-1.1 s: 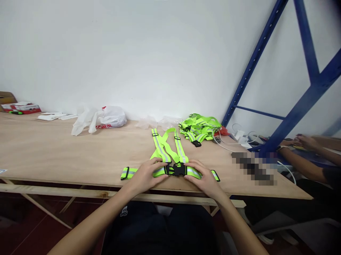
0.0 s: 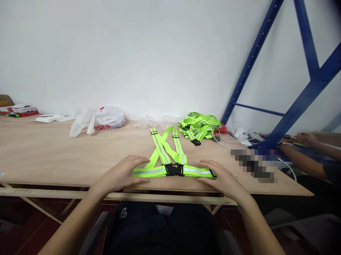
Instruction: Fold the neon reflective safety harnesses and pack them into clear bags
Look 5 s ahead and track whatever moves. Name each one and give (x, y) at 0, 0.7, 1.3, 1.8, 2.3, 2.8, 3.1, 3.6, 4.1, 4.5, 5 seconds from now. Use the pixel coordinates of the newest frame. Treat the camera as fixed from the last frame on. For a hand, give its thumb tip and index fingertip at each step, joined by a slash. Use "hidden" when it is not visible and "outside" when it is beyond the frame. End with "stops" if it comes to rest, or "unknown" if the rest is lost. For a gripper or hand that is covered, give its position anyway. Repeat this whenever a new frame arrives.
left hand: (148, 179)/(151, 163) (132, 163)/(134, 155) (130, 171)/(135, 164) (130, 171)/(135, 164) (134, 172)/(139, 163) (156, 192)/(162, 168) (156, 193)/(162, 168) (160, 187)/(163, 173) (165, 176)/(169, 170) (166, 176)/(170, 175) (167, 179)/(170, 174)
right hand: (199, 177)/(197, 165) (214, 175)/(208, 165) (212, 177)/(207, 171) (212, 177)/(207, 171) (211, 176)/(206, 170) (194, 173)/(187, 166) (192, 175)/(186, 167) (191, 174)/(184, 166) (190, 177)/(184, 165) (187, 176)/(182, 165) (186, 179)/(182, 170)

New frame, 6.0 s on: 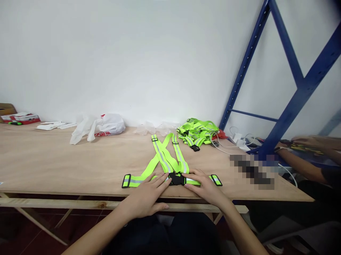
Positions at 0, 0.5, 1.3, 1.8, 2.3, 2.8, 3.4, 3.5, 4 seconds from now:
left hand: (168, 206)/(173, 180) (164, 178)/(165, 172) (171, 182)/(170, 160) (169, 179)/(169, 163) (174, 166)/(171, 160) (158, 164)/(170, 163) (163, 161)/(163, 162) (162, 160)/(162, 161) (163, 162)/(167, 160)
right hand: (186, 184)/(181, 175) (185, 184)/(181, 175) (185, 184)/(181, 175) (176, 177)/(174, 162) (170, 179)/(168, 170) (171, 178)/(169, 170) (171, 178)/(169, 169) (171, 178)/(169, 169) (171, 178)/(170, 162)

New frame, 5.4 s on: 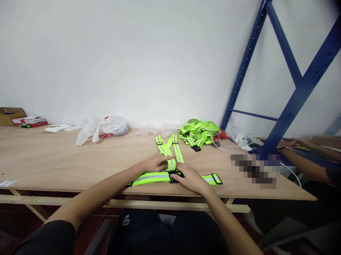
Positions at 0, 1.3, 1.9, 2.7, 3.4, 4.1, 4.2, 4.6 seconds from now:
neon green reflective safety harness: (172, 164) (170, 165) (170, 164) (168, 164) (169, 164) (176, 165) (171, 156) (172, 159)
left hand: (167, 166)/(176, 157) (169, 169)/(176, 161) (167, 166)/(172, 157) (132, 185)/(138, 169) (132, 174)/(133, 163) (186, 156)/(182, 149) (202, 166)/(197, 158) (202, 179)/(200, 171)
right hand: (172, 175)/(169, 168) (172, 176)/(170, 168) (172, 175)/(171, 168) (174, 182)/(170, 173) (176, 185)/(170, 178) (165, 194)/(166, 180) (168, 194)/(168, 183) (175, 201)/(170, 190)

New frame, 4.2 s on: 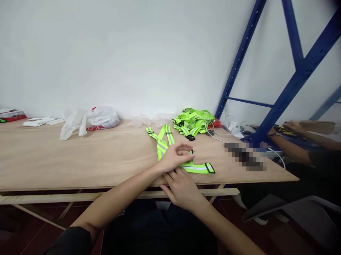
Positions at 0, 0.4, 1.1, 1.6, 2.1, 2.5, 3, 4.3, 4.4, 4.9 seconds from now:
neon green reflective safety harness: (164, 147) (166, 150) (165, 152) (166, 151) (168, 153) (168, 153) (168, 152) (161, 144) (161, 143) (164, 151)
left hand: (196, 157)/(191, 148) (196, 169)/(194, 160) (192, 167)/(190, 158) (191, 167)/(189, 160) (190, 177)/(185, 172) (187, 178)/(183, 167) (185, 180)/(178, 168) (160, 167)/(163, 166) (159, 166)/(164, 162) (165, 170)/(165, 169)
right hand: (161, 185)/(162, 174) (169, 191)/(164, 181) (170, 195)/(165, 183) (199, 163)/(192, 155) (203, 166)/(196, 156) (207, 170)/(193, 159) (190, 156)/(186, 144) (156, 156)/(151, 152) (158, 154)/(152, 150) (172, 174)/(165, 163)

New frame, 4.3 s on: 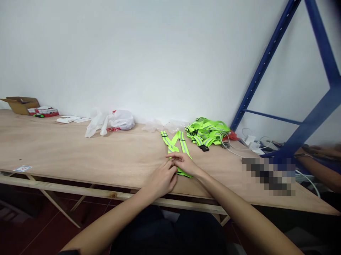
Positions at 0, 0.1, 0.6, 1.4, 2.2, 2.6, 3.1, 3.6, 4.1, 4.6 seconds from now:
neon green reflective safety harness: (176, 151) (176, 150) (178, 158) (179, 165) (180, 164) (180, 159) (180, 159) (181, 159) (178, 170) (178, 172)
left hand: (174, 175)/(177, 174) (173, 173)/(177, 169) (179, 178)/(178, 177) (180, 194)/(181, 186) (180, 185)/(179, 183) (181, 164)/(177, 167) (177, 166)/(176, 166) (179, 167)/(177, 167) (179, 195)/(181, 177) (174, 194)/(180, 177)
right hand: (171, 163)/(165, 157) (172, 160)/(167, 156) (185, 183)/(179, 171) (187, 194)/(180, 183) (189, 186)/(183, 178) (183, 165)/(183, 170) (185, 166)/(187, 168) (187, 167)/(186, 168) (185, 188)/(180, 174) (185, 196)/(180, 180)

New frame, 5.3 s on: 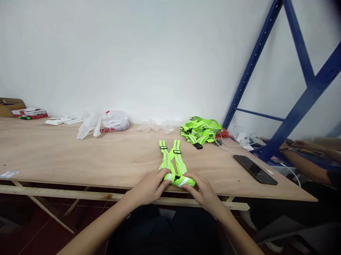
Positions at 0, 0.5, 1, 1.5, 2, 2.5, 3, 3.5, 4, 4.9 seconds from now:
neon green reflective safety harness: (175, 169) (178, 168) (177, 166) (177, 173) (179, 169) (179, 169) (175, 172) (177, 176) (178, 170) (175, 168)
left hand: (169, 180)/(173, 176) (170, 171)/(174, 167) (169, 167)/(171, 166) (174, 194)/(173, 177) (171, 171)/(171, 172) (175, 164)/(171, 167) (173, 170)/(171, 169) (175, 194)/(173, 181) (174, 168)/(173, 169) (175, 162)/(175, 157)
right hand: (184, 184)/(181, 177) (183, 171)/(178, 165) (181, 166)/(178, 164) (179, 191)/(178, 172) (183, 174)/(180, 168) (184, 170)/(182, 164) (182, 176)/(179, 166) (183, 192)/(179, 175) (182, 173)/(180, 171) (179, 163)/(179, 163)

